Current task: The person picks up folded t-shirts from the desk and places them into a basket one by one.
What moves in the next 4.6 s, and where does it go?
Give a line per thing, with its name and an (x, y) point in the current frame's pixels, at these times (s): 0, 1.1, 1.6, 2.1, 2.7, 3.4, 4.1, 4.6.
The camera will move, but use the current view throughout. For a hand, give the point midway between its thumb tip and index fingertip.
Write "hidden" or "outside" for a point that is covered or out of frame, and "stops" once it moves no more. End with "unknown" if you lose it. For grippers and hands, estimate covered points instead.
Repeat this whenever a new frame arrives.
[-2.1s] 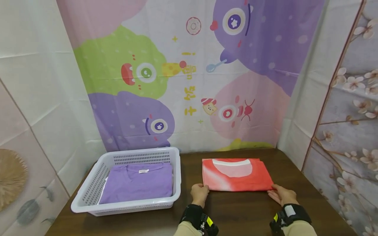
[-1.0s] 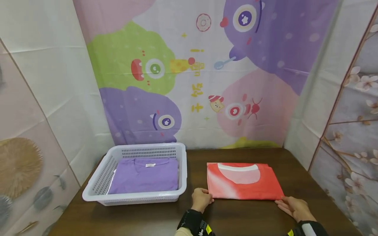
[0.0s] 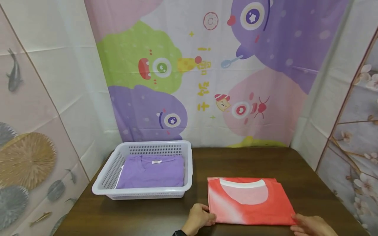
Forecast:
folded red t-shirt with white collar: (249, 201) (234, 213) (228, 217) (222, 222) stops
left hand: (211, 209) (194, 217) unknown

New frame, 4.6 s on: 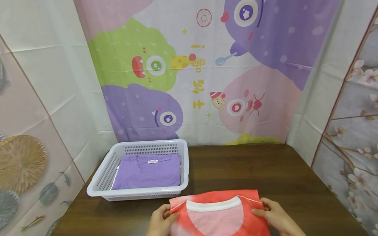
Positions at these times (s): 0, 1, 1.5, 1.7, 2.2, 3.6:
folded red t-shirt with white collar: (217, 218) (197, 213) (185, 202) (181, 197) (166, 185) (135, 159)
left hand: (177, 207) (154, 198) (140, 188) (135, 184) (121, 171) (95, 147)
right hand: (248, 205) (228, 194) (217, 183) (214, 180) (204, 170) (173, 148)

